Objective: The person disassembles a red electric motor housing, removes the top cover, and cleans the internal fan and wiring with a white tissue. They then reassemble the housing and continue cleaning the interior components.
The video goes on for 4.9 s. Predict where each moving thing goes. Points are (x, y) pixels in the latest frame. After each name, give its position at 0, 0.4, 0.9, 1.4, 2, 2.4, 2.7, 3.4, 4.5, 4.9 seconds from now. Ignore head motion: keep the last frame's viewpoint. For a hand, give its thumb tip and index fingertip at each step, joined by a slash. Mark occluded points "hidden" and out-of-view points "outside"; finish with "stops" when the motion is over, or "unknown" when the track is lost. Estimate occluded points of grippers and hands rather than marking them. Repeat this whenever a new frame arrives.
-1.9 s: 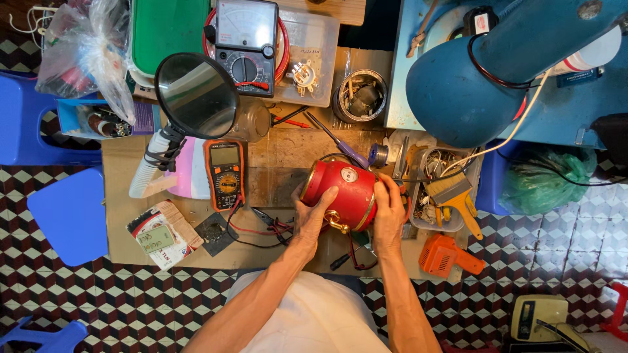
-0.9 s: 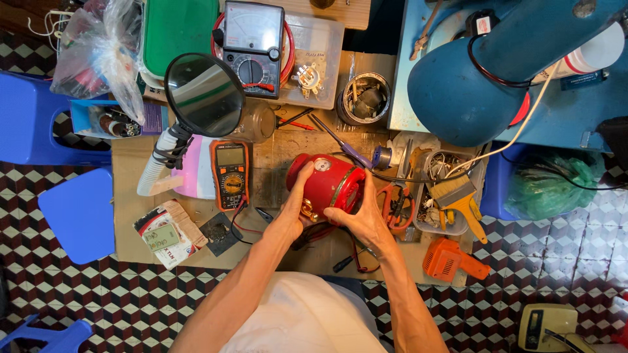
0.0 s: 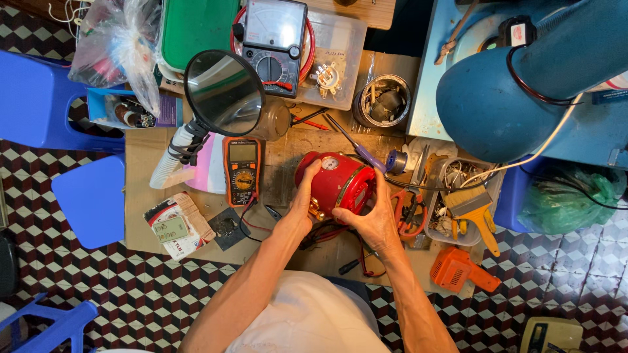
red motor housing with gold trim and white fan: (331, 183) (332, 182) (328, 186) (326, 186) (310, 175) (299, 180) stops
round red vented housing cover: (362, 191) (366, 189) (363, 195) (377, 201) (390, 205) (383, 205) (379, 206) (377, 204) (388, 197) (384, 197)
left hand: (318, 162)/(326, 167) (318, 162)/(320, 168) (309, 160)/(329, 168) (296, 157)/(326, 169) (287, 149)/(320, 164) (275, 154)/(302, 175) (254, 168)/(270, 177) (282, 210)/(272, 187) (277, 213)/(260, 181) (276, 213)/(260, 182)
right hand: (334, 213)/(377, 167) (337, 211)/(381, 166) (340, 220)/(381, 171) (382, 221)/(401, 178) (427, 206)/(400, 183) (422, 203)/(391, 184) (419, 201)/(386, 180) (422, 203)/(385, 181) (416, 201)/(391, 181) (425, 202)/(391, 180)

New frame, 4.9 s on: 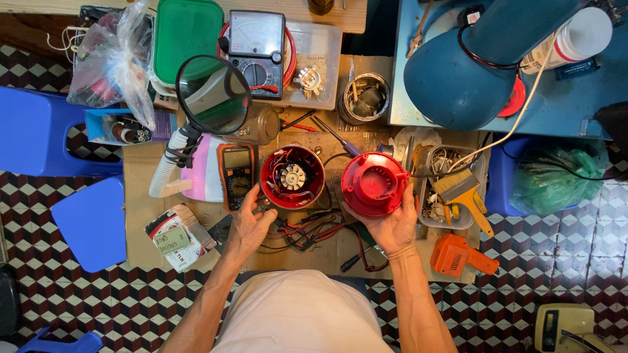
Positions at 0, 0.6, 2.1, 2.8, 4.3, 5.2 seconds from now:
red motor housing with gold trim and white fan: (291, 177) (291, 177) (291, 177) (291, 177) (300, 179) (309, 183)
round red vented housing cover: (374, 184) (370, 185) (360, 183) (359, 188) (361, 191) (369, 195)
left hand: (274, 211)/(256, 184) (273, 214)/(255, 190) (274, 208)/(258, 185) (269, 206)/(264, 193) (303, 215)/(269, 162) (311, 221)/(283, 171)
right hand: (413, 184)/(379, 168) (402, 184)/(375, 169) (396, 179)/(368, 165) (395, 184)/(365, 171) (392, 187)/(366, 174) (400, 192)/(376, 178)

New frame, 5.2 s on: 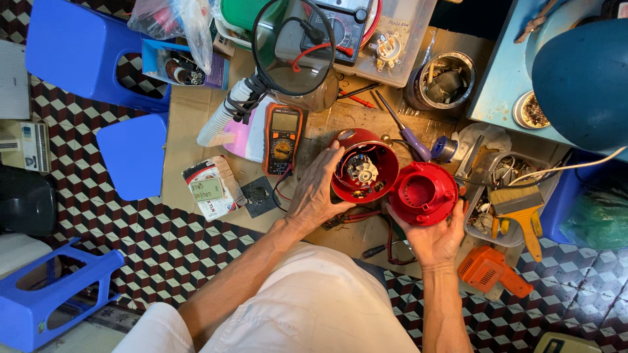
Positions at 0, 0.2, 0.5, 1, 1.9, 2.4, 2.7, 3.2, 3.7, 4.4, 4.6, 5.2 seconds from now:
red motor housing with gold trim and white fan: (363, 167) (364, 169) (362, 165) (356, 140) (353, 125) (355, 128) (369, 136) (367, 149) (356, 161) stops
round red vented housing cover: (424, 194) (424, 195) (425, 193) (429, 197) (434, 200) (436, 199) (437, 199) (444, 202) (443, 199) (443, 200) (443, 194) (438, 194)
left hand: (355, 206)/(340, 149) (356, 207)/(343, 151) (358, 203)/(338, 142) (353, 179)/(334, 114) (355, 146)/(331, 97) (358, 153)/(334, 101) (371, 174)/(349, 109) (367, 188)/(345, 119) (355, 199)/(333, 134) (355, 198)/(331, 134) (352, 198)/(329, 130) (358, 179)/(354, 147)
right hand: (463, 199)/(435, 177) (462, 200)/(434, 178) (464, 200)/(436, 177) (472, 205)/(441, 180) (475, 211)/(447, 184) (478, 209)/(446, 181) (480, 210)/(448, 182) (485, 215)/(453, 187) (484, 213)/(452, 185) (484, 209)/(450, 181) (484, 205)/(453, 178) (479, 204)/(447, 179)

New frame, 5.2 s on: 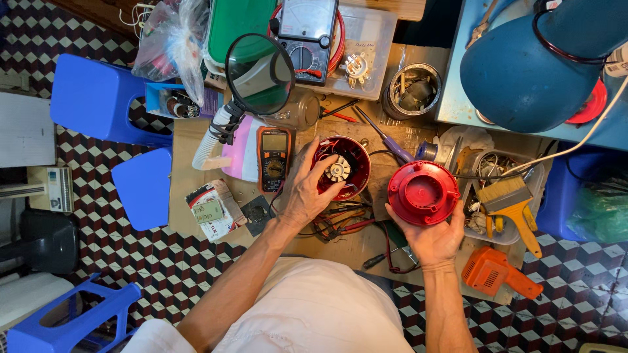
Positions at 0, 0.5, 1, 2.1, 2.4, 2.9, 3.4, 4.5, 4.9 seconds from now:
round red vented housing cover: (423, 194) (422, 196) (419, 193) (416, 193) (415, 193) (406, 190) (414, 192) (404, 191) (403, 191)
left hand: (342, 186)/(334, 157) (348, 180)/(326, 162) (339, 183)/(337, 157) (339, 184)/(335, 157) (342, 183)/(329, 151) (305, 165)/(301, 155) (314, 182)/(312, 167) (301, 189)/(299, 175) (302, 188)/(299, 172)
right hand: (462, 199)/(430, 179) (461, 202)/(429, 181) (458, 198)/(427, 178) (454, 197)/(422, 178) (453, 196)/(422, 177) (444, 189)/(417, 174) (459, 197)/(425, 176) (445, 199)/(419, 175) (446, 197)/(417, 174)

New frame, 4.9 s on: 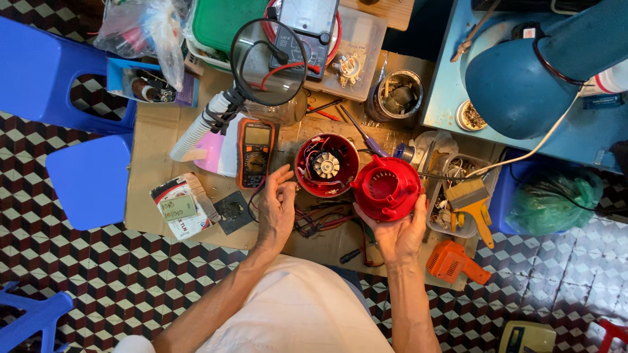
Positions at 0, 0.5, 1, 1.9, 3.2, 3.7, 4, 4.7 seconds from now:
round red vented housing cover: (387, 189) (386, 187) (384, 181) (373, 168) (349, 171) (349, 171) (359, 174) (370, 187)
left hand: (290, 184)/(286, 168) (294, 188)/(293, 174) (359, 200)/(357, 181) (364, 193)/(377, 191) (328, 200)/(344, 199) (329, 200)/(342, 197) (338, 202)/(347, 195) (356, 218)/(361, 203)
right hand: (425, 195)/(399, 174) (424, 195)/(402, 173) (417, 201)/(400, 180) (378, 206)/(383, 188) (372, 192)/(381, 174) (373, 192)/(383, 174) (379, 192)/(388, 172) (359, 217)/(401, 177)

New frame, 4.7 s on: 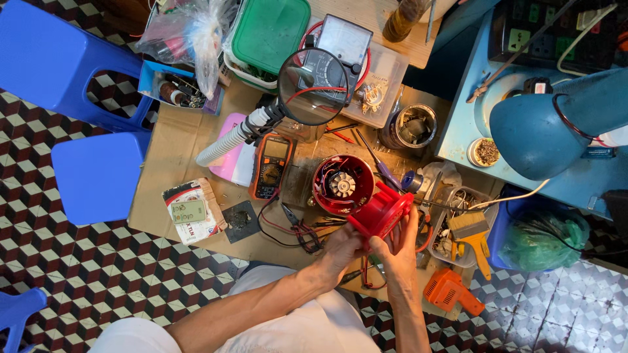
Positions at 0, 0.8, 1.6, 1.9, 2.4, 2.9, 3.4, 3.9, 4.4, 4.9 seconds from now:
red motor housing with gold trim and white fan: (342, 184) (342, 184) (336, 186) (343, 191) (381, 215) (392, 221) (396, 219) (388, 218) (385, 219) (382, 225)
round red vented housing cover: (382, 213) (412, 212) (384, 175) (376, 168) stops
left hand: (366, 242)/(372, 227) (313, 202)/(302, 176) (311, 190)/(303, 192) (315, 194)/(306, 195) (368, 224)/(358, 196) (393, 241)/(365, 196) (404, 249)/(377, 199) (400, 252)/(380, 194) (386, 254)/(372, 197) (374, 262)/(366, 211)
right hand: (375, 241)/(412, 206) (450, 221)/(426, 198) (418, 183)/(405, 181) (395, 205)/(391, 195) (414, 222)/(393, 208) (421, 228)/(401, 216) (424, 223)/(402, 211) (419, 221)/(398, 213) (416, 219)/(394, 220) (414, 217)/(390, 213)

